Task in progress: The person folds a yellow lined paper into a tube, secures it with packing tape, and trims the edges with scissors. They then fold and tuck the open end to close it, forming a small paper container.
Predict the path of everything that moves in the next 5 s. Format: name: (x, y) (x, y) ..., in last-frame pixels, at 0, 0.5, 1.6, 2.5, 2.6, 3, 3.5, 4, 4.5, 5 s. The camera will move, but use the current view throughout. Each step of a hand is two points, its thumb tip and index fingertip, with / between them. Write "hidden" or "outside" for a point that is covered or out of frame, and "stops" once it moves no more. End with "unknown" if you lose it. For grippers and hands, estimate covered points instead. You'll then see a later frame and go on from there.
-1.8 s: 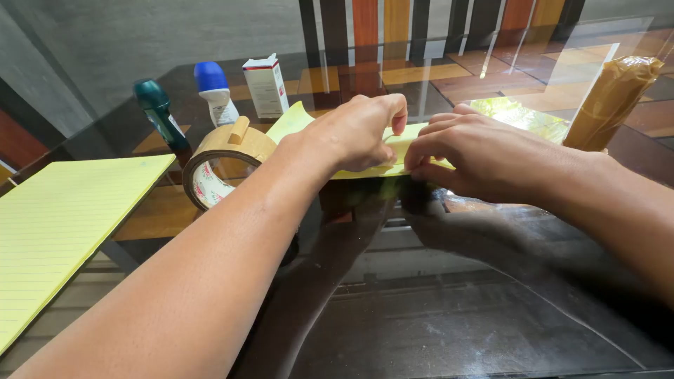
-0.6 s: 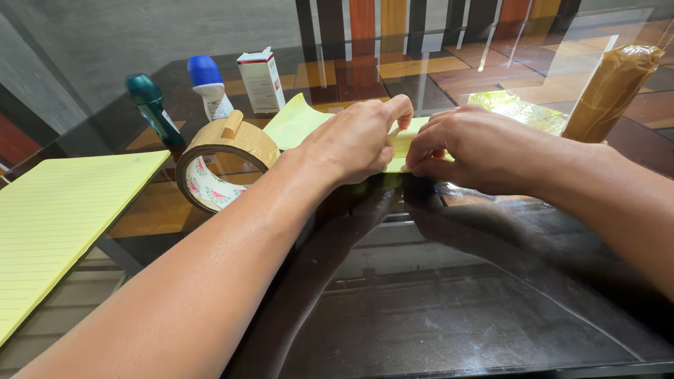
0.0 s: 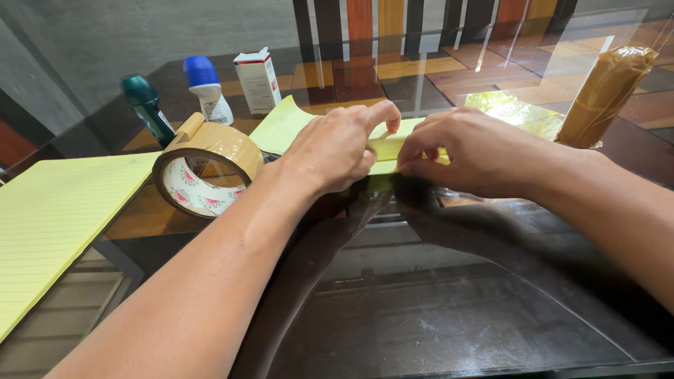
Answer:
yellow lined paper tube: (388, 151) (401, 145) (392, 153) (390, 161) (386, 132) (368, 95) (384, 101) (396, 104) (410, 96) (396, 109)
left hand: (367, 152)/(388, 124) (388, 144)/(395, 131) (381, 170)/(372, 136) (373, 185)/(375, 155) (377, 163)/(377, 140) (372, 98)/(380, 99) (384, 105)/(401, 101) (391, 108)/(413, 98) (398, 125)/(381, 119) (106, 134)/(61, 108)
right hand: (405, 173)/(405, 164) (414, 137)/(412, 119) (415, 172)/(406, 132) (413, 182)/(407, 134) (407, 144)/(400, 93) (416, 101)/(401, 102) (413, 104)/(410, 112) (425, 98)/(396, 106) (427, 84)/(403, 91) (414, 107)/(411, 110)

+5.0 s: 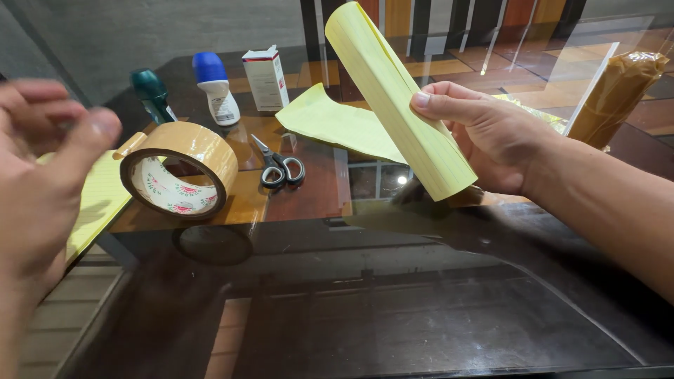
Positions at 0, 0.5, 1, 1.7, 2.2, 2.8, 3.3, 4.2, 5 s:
yellow lined paper tube: (400, 102) (396, 112) (399, 123) (406, 140) (405, 141) (405, 149) (404, 150) (404, 134) (411, 128)
brown packing tape roll: (179, 172) (186, 175) (298, 153) (331, 152) (335, 156) (338, 160) (336, 162) hidden (364, 141)
left hand: (110, 125)/(65, 98) (152, 177)/(150, 150) (326, 146)/(315, 111) (375, 121)/(380, 111) (392, 121)/(378, 108) (390, 124)/(376, 112) (387, 122)/(381, 110) (380, 115)/(389, 108) (403, 137)/(381, 105)
right hand: (419, 100)/(416, 104) (412, 106)/(412, 113) (402, 115)/(403, 107) (398, 124)/(403, 112) (395, 124)/(403, 116) (395, 126)/(403, 119) (394, 127)/(402, 123) (400, 108)/(402, 113) (410, 115)/(419, 102)

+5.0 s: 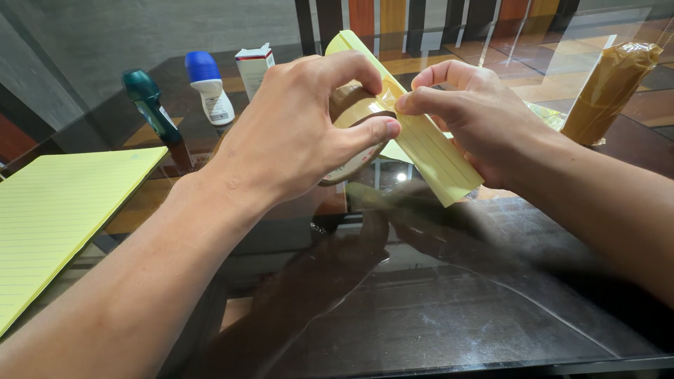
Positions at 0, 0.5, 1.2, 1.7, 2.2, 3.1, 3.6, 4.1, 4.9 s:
yellow lined paper tube: (405, 121) (410, 107) (415, 99) (428, 89) (430, 91) (429, 101) (427, 111) (443, 97) (439, 95)
brown packing tape roll: (356, 135) (350, 115) (352, 116) (351, 128) (351, 124) (365, 129) (374, 117) (364, 125) (363, 126)
left hand: (397, 129)/(374, 96) (384, 138)/(346, 80) (391, 131)/(349, 82) (390, 128)/(340, 72) (379, 134)/(375, 73) (399, 140)/(402, 83) (408, 132)/(379, 78) (392, 138)/(367, 97) (400, 140)/(389, 91)
right hand: (404, 107)/(413, 94) (418, 86)/(414, 82) (420, 74)/(402, 98) (439, 60)/(412, 79) (445, 57)/(408, 81) (432, 55)/(401, 80) (420, 76)/(397, 110) (442, 52)/(413, 83) (453, 37)/(399, 80)

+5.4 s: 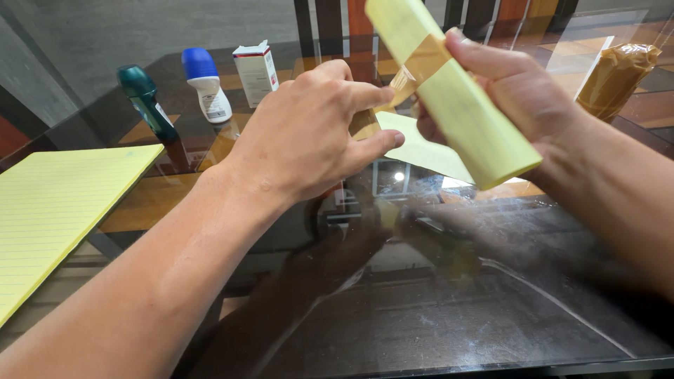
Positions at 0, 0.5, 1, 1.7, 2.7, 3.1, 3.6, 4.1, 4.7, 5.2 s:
yellow lined paper tube: (449, 86) (424, 101) (426, 117) (433, 104) (429, 113) (422, 104) (369, 73) (340, 20) (333, 23) (335, 11)
brown packing tape roll: (363, 124) (371, 126) (366, 122) (369, 121) (370, 124) (371, 152) (342, 154) (332, 104) (336, 100) (346, 101)
black-handled scissors: hidden hidden hidden hidden hidden hidden (270, 164) (270, 164) (254, 155) (327, 188)
left hand: (398, 140)/(385, 92) (401, 139)/(387, 104) (399, 139)/(392, 89) (408, 141)/(395, 94) (405, 131)/(377, 82) (363, 173)/(358, 173) (353, 95)/(331, 49) (313, 48)/(294, 39) (308, 39)/(294, 37) (318, 24)/(301, 25)
right hand: (451, 27)/(416, 69) (432, 54)/(402, 91) (418, 69)/(391, 108) (431, 56)/(402, 96) (413, 87)/(403, 108) (398, 102)/(400, 88) (351, 102)/(348, 53) (333, 107)/(367, 138) (265, 178)/(283, 174) (347, 206)/(364, 192)

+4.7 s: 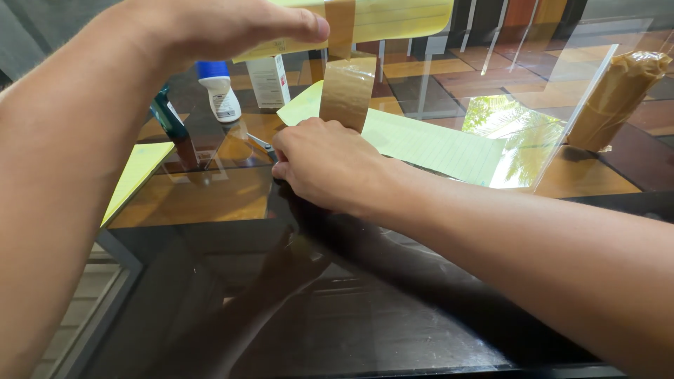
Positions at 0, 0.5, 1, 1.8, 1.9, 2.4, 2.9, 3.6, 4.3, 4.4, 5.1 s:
yellow lined paper tube: (345, 19) (348, 7) (330, 0) (345, 49) (348, 50) (352, 29) (335, 39) (414, 23) (439, 56) (434, 70) (403, 101)
brown packing tape roll: (347, 95) (357, 96) (346, 86) (343, 131) (345, 131) (342, 151) (342, 151) (342, 151) (348, 145) (344, 137) (262, 128)
black-handled scissors: (265, 147) (336, 181) (394, 150) (422, 100) (410, 97) (406, 93) (413, 145) (417, 160) stops
left hand: (321, 34)/(306, 33) (330, 19)/(313, 20) (309, 13)/(293, 13) (319, 69)/(305, 58) (323, 69)/(308, 58) (326, 48)/(311, 39) outside/(365, 28) (412, 25)/(384, 72) (395, 36)/(388, 79) (374, 59)/(365, 78) (294, 101)/(293, 100)
right hand: (274, 171)/(292, 168) (355, 201)/(371, 187) (429, 150)/(427, 156) (459, 117)/(460, 101) (450, 112)/(449, 92) (440, 107)/(441, 96) (435, 149)/(443, 145) (452, 28)/(408, 65) (467, 16)/(417, 45) (447, 36)/(407, 63) (406, 88)/(389, 116)

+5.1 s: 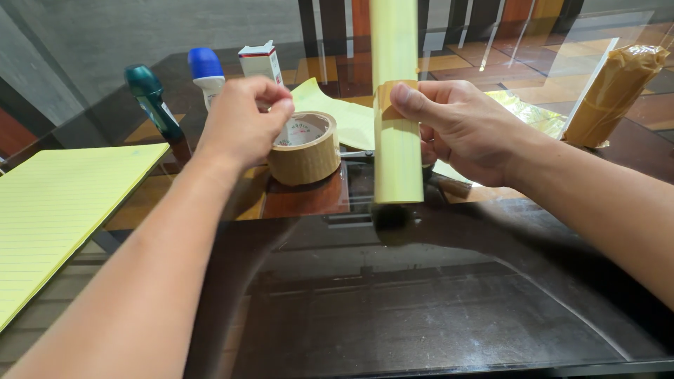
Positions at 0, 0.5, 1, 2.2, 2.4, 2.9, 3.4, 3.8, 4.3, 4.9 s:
yellow lined paper tube: (397, 100) (388, 101) (386, 97) (389, 126) (388, 114) (369, 73) (381, 69) (369, 74) (386, 104) (398, 121)
left hand: (289, 101)/(288, 100) (383, 91)/(363, 56) (383, 97)/(365, 65) (380, 121)/(385, 106) (372, 118)/(385, 97) (359, 123)/(357, 76) (381, 117)/(363, 69) (365, 107)/(346, 45) (367, 68)/(357, 55) (395, 73)/(379, 42)
right hand: (399, 87)/(384, 116) (407, 78)/(386, 105) (415, 69)/(409, 82) (416, 105)/(424, 128) (418, 124)/(422, 131) (397, 158)/(404, 150) (393, 136)/(404, 105) (397, 88)/(407, 67) (396, 87)/(409, 72) (440, 33)/(428, 48)

